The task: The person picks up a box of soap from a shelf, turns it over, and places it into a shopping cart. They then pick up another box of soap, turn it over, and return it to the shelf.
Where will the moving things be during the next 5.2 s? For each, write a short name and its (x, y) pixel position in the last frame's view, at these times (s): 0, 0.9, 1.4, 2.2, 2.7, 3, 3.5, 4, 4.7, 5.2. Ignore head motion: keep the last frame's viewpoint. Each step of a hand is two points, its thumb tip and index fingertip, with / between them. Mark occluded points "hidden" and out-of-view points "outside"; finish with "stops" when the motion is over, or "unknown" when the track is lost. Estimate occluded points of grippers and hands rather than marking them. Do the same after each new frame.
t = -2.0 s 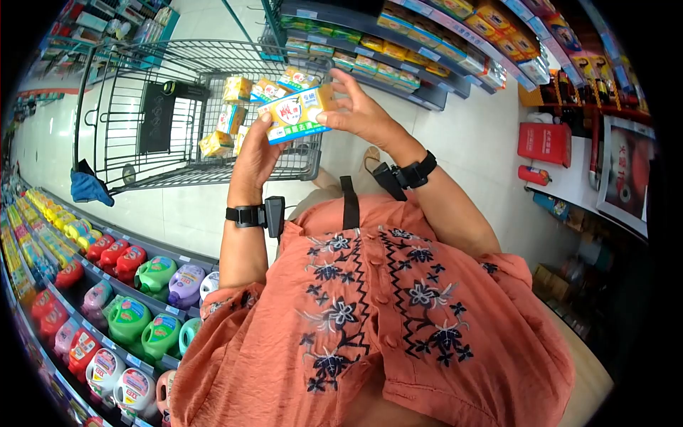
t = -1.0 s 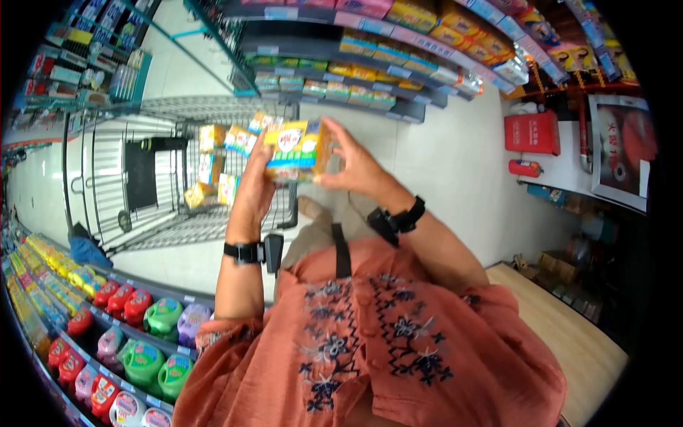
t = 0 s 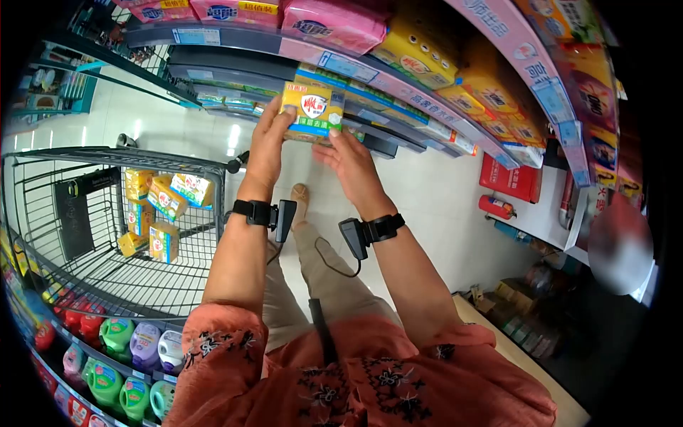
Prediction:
yellow soap multipack with blue stripe: (313, 111) (310, 87) (310, 81) hidden hidden hidden hidden hidden hidden hidden
yellow soap multipack with blue stripe: (168, 199) (168, 199) (168, 199) (168, 199) (168, 199) (168, 199) (159, 191) (178, 216) stops
gray wire shopping cart: (120, 226) (120, 226) (120, 226) (120, 226) (120, 226) (129, 233) (124, 240) (122, 239) (120, 240) (116, 247)
left hand: (290, 111)/(289, 97) (302, 66)/(304, 62) (304, 63)/(303, 64) (304, 66)/(295, 62) (185, 191)/(176, 182) (160, 212)/(146, 216) (168, 185)/(144, 191) (166, 212)/(159, 220) (171, 206)/(155, 206) (195, 190)/(168, 181)
right hand: (337, 131)/(324, 126) (340, 90)/(328, 96) (332, 90)/(323, 91) (328, 105)/(317, 107) (248, 180)/(247, 176) (196, 157)/(203, 146) (181, 155)/(194, 155) stops

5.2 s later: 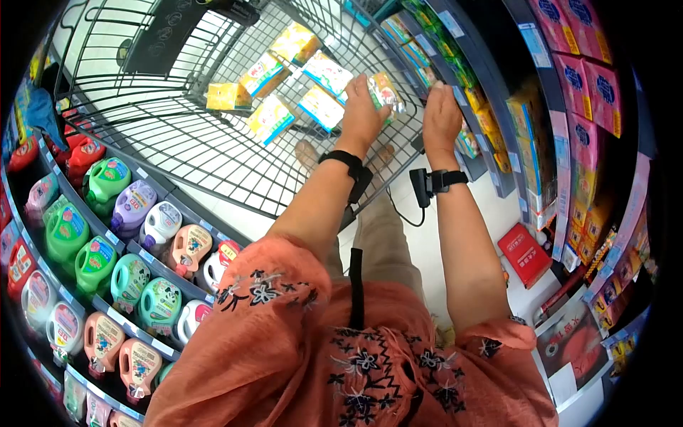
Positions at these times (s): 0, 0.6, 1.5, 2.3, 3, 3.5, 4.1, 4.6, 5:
yellow soap multipack with blue stripe: (265, 75) (265, 75) (267, 70) (346, 120) (413, 253) (439, 269) (458, 280) (465, 274) (476, 239)
gray wire shopping cart: (235, 91) (230, 91) (236, 85) (266, 80) (254, 195) (257, 96) (231, 74) (201, 48) (183, 42)
left hand: (388, 107)/(362, 75) (331, 78)/(308, 69) (281, 77)/(258, 67) (323, 121)/(326, 103) (397, 262)/(403, 229) (362, 212)/(350, 194) (327, 192)/(316, 180) (286, 164)/(274, 158) (297, 169)/(273, 149)
right hand: (437, 85)/(433, 90) (438, 85)/(434, 88) (439, 86)/(434, 93) (447, 106)/(444, 98) (454, 242)/(432, 221) (464, 275)/(454, 257) (478, 290)/(469, 270) (483, 286)/(476, 261) (497, 251)/(484, 228)

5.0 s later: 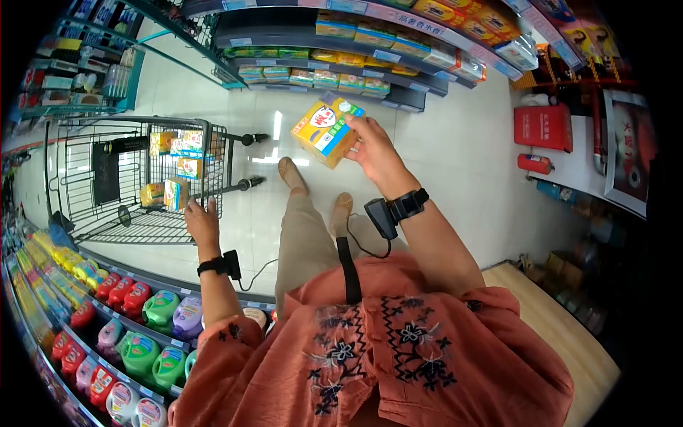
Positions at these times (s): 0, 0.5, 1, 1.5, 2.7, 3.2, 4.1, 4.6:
yellow soap multipack with blue stripe: (329, 129) (275, 90) (257, 81) (260, 71) (282, 72) (275, 69) (270, 62) (265, 45)
left hand: (210, 198)/(192, 197) (249, 79)/(264, 89) (233, 74)/(256, 78) (240, 73)/(247, 67) (261, 70)/(280, 78) (264, 76)/(265, 65) (246, 61)/(266, 63) (241, 39)/(257, 40)
right hand: (350, 116)/(346, 116) (294, 70)/(299, 81) (281, 60)/(278, 75) (291, 64)/(286, 69) (296, 66)/(312, 51) (295, 82)/(305, 53) (277, 76)/(295, 44) (282, 65)/(297, 51)

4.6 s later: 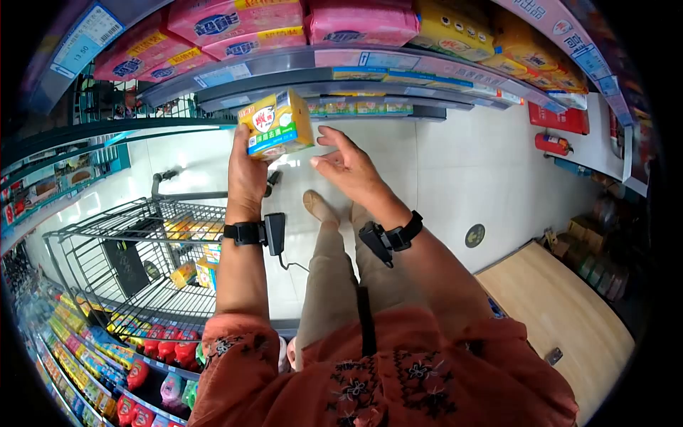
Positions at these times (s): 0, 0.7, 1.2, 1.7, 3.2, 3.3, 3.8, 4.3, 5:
yellow soap multipack with blue stripe: (275, 124) (308, 75) (301, 76) hidden hidden hidden hidden hidden hidden
yellow soap multipack with blue stripe: (206, 273) (206, 273) (206, 273) (206, 273) (206, 273) (206, 269) (207, 267) (186, 288) (210, 299)
left hand: (241, 126)/(260, 116) (283, 57)/(276, 56) (276, 52)/(277, 52) (309, 68)/(293, 56) (215, 275)/(191, 273) (218, 273)/(191, 269) (217, 273)/(195, 268) (179, 290)/(176, 283) (190, 303)/(203, 276)
right hand: (312, 163)/(322, 129) (323, 159)/(329, 137) (339, 167)/(339, 150) (334, 178)/(335, 161) (253, 261)/(258, 256) (250, 264)/(256, 259) (248, 271)/(256, 266) (231, 285)/(237, 279) (215, 344)/(198, 280)

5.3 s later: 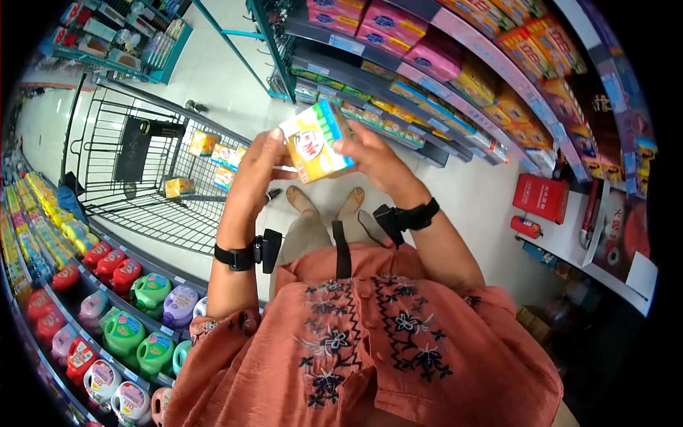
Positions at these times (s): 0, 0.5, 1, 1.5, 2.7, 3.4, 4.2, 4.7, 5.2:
yellow soap multipack with blue stripe: (317, 142) (383, 142) (429, 151) (459, 155) (395, 131) (426, 160) (417, 146) (411, 151) (411, 148)
left hand: (276, 130)/(290, 138) (327, 120)/(333, 117) (400, 128)/(406, 133) (445, 141)/(439, 141) (380, 113)/(414, 102) (396, 123)/(424, 125) (409, 142)/(396, 120) (398, 134)/(394, 123) (405, 137)/(394, 128)
right hand: (336, 142)/(331, 121) (427, 129)/(378, 129) (470, 127)/(422, 131) (496, 133)/(448, 128) (490, 166)/(469, 113) (486, 157)/(440, 125) (473, 131)/(431, 121) (461, 135)/(425, 140) (455, 144)/(426, 134)

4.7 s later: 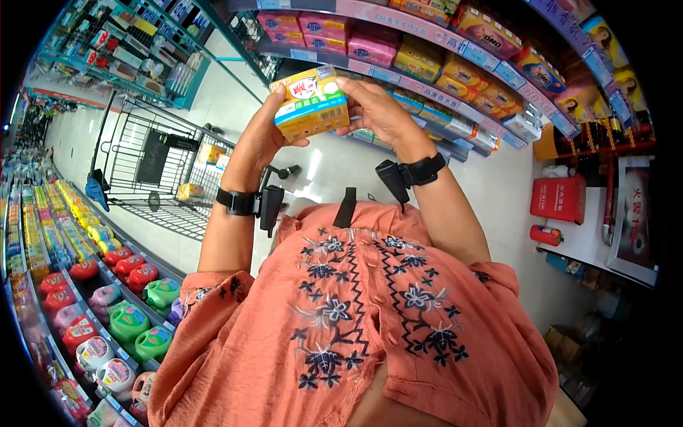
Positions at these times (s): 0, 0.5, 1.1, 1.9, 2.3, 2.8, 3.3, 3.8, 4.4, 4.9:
yellow soap multipack with blue stripe: (311, 104) (322, 107) (327, 106) (318, 109) (322, 115) (328, 124) (337, 91) (344, 84) (349, 82) (349, 81)
left hand: (280, 86)/(301, 90) (300, 93)/(313, 98) (325, 126)/(297, 79) (296, 111)/(296, 94) (306, 120)/(294, 96) (311, 113)/(321, 116) (327, 84)/(329, 81) (332, 74)/(335, 74) (335, 70)/(336, 76) (337, 72)/(340, 67)
right hand: (342, 76)/(331, 98) (355, 92)/(343, 98) (363, 79)/(337, 91) (346, 119)/(349, 80) (342, 128)/(348, 90) (338, 138)/(352, 105) (344, 112)/(356, 103) (342, 98)/(357, 93) (342, 88)/(353, 88) (341, 83)/(357, 84)

